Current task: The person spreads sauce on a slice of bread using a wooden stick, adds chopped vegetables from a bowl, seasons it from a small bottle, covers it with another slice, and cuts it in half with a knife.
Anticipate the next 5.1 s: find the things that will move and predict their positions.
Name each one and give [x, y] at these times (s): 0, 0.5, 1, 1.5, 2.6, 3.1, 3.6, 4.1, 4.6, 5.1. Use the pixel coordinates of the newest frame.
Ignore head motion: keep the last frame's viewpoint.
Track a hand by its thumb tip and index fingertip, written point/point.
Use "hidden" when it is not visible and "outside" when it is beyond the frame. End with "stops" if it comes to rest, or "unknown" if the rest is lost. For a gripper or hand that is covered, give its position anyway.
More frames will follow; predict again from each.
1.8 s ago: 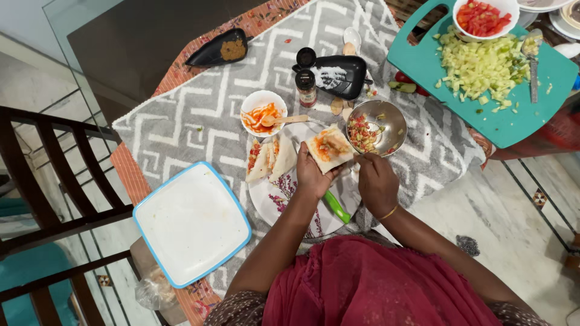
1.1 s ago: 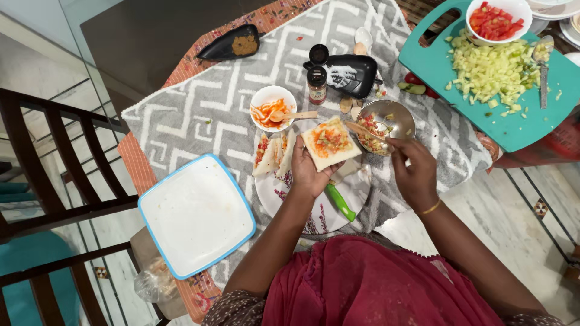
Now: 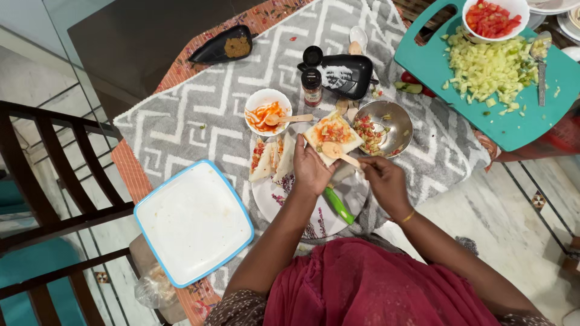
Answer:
bread slice topped with sauce and vegetables: [333, 138] [329, 138] [329, 144] [333, 143] [337, 147] [336, 151] stops
small wooden spoon: [344, 157] [398, 137] [403, 130] [386, 149] [381, 153] [377, 154] [374, 152] [363, 151] [364, 148] [353, 155]
left hand: [297, 135]/[326, 126] [295, 133]/[323, 126] [298, 137]/[322, 131] [301, 133]/[327, 131] [306, 138]/[331, 137] [308, 143]/[331, 140] stops
right hand: [364, 166]/[359, 159] [412, 146]/[412, 140] [417, 139]/[413, 135] [395, 154]/[393, 148] [392, 160]/[389, 155] [390, 162]/[387, 158] [387, 164]/[385, 159] [375, 164]/[372, 155] [379, 162]/[373, 151] [365, 173]/[362, 160]

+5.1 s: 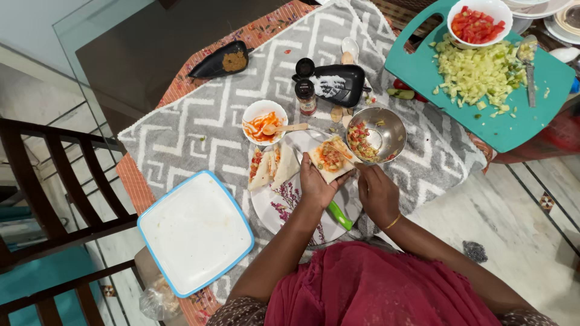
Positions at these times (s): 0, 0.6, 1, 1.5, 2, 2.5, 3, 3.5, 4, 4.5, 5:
small wooden spoon: [349, 160] [338, 159] [342, 161] [346, 147] [340, 146] [352, 147] [350, 159] [339, 142] [332, 135] [365, 126] [389, 135]
left hand: [305, 153]/[332, 146] [299, 152]/[327, 142] [295, 151]/[325, 143] [295, 149]/[328, 143] [294, 147]/[327, 141] [285, 144]/[320, 137] [292, 144]/[328, 138] [304, 145]/[334, 142] [304, 142]/[332, 139] [301, 141]/[330, 139] [296, 140]/[320, 136]
right hand: [362, 178]/[358, 165] [354, 171]/[349, 164] [373, 163]/[364, 159] [369, 151]/[360, 147] [368, 153]/[358, 148] [380, 154]/[369, 149] [379, 156]/[374, 149] [355, 139]/[351, 132] [352, 134]/[350, 129] [392, 125]/[387, 119] [404, 137]/[404, 134]

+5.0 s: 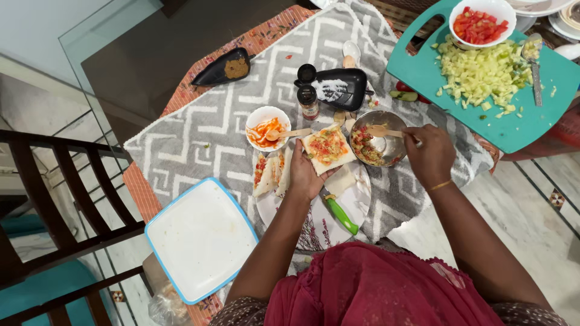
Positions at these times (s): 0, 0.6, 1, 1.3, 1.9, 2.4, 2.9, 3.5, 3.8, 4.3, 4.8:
bread slice topped with sauce and vegetables: [328, 149] [326, 147] [329, 147] [337, 147] [346, 141] [341, 138] [348, 142] [344, 140] stops
small wooden spoon: [391, 133] [378, 151] [381, 153] [384, 150] [385, 137] [377, 136] [368, 136] [369, 135] [370, 138] [351, 157] [356, 141]
left hand: [297, 140]/[322, 136] [295, 141]/[320, 135] [299, 141]/[325, 136] [306, 140]/[329, 133] [312, 134]/[343, 130] [307, 133]/[337, 127] [313, 132]/[344, 128] [311, 133]/[340, 127] [307, 132]/[338, 127] [308, 134]/[336, 129] [302, 134]/[334, 128]
right hand: [406, 135]/[406, 132] [391, 152]/[390, 149] [398, 154]/[395, 152] [402, 153]/[399, 151] [399, 146]/[400, 138] [397, 149]/[397, 145] [392, 137]/[388, 130] [391, 135]/[388, 131] [394, 139]/[388, 135] [377, 157]/[372, 154] [377, 147]/[375, 141]

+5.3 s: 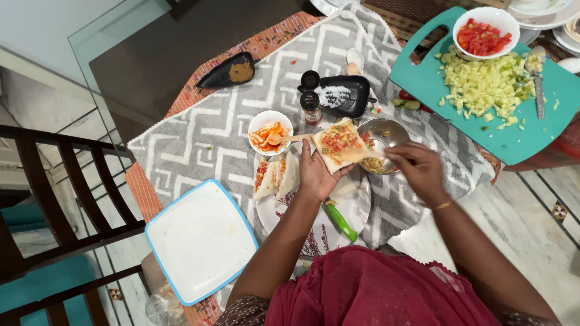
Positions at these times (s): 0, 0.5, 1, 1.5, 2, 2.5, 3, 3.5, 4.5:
bread slice topped with sauce and vegetables: [341, 145] [343, 146] [329, 146] [328, 149] [329, 148] [330, 148] [344, 147] stops
small wooden spoon: [371, 154] [386, 141] [395, 142] [383, 143] [377, 154] [380, 152] [381, 143] [366, 144] [365, 159]
left hand: [302, 140]/[335, 134] [304, 139]/[337, 133] [292, 141]/[322, 134] [292, 143]/[322, 137] [294, 143]/[324, 137] [295, 141]/[326, 135] [306, 140]/[337, 136] [309, 139]/[341, 136] [311, 137]/[345, 134]
right hand: [393, 153]/[388, 151] [406, 142]/[402, 137] [412, 145]/[411, 141] [398, 148]/[396, 146] [390, 156]/[389, 154] [398, 156]/[395, 154] [400, 152]/[398, 145] [381, 156]/[379, 152] [387, 160]/[381, 155]

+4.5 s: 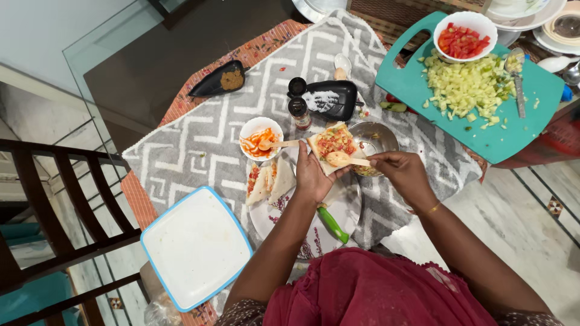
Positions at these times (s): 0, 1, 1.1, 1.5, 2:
bread slice topped with sauce and vegetables: [335, 148] [340, 152] [338, 153] [321, 153] [315, 156]
small wooden spoon: [352, 161] [365, 140] [377, 137] [383, 150] [369, 169]
left hand: [298, 142]/[333, 137] [301, 143]/[334, 139] [299, 143]/[333, 140] [286, 145]/[316, 140] [281, 150]/[311, 143]
right hand: [373, 162]/[368, 157] [387, 144]/[384, 135] [396, 140]/[394, 133] [400, 155]/[398, 151] [383, 174]/[382, 169]

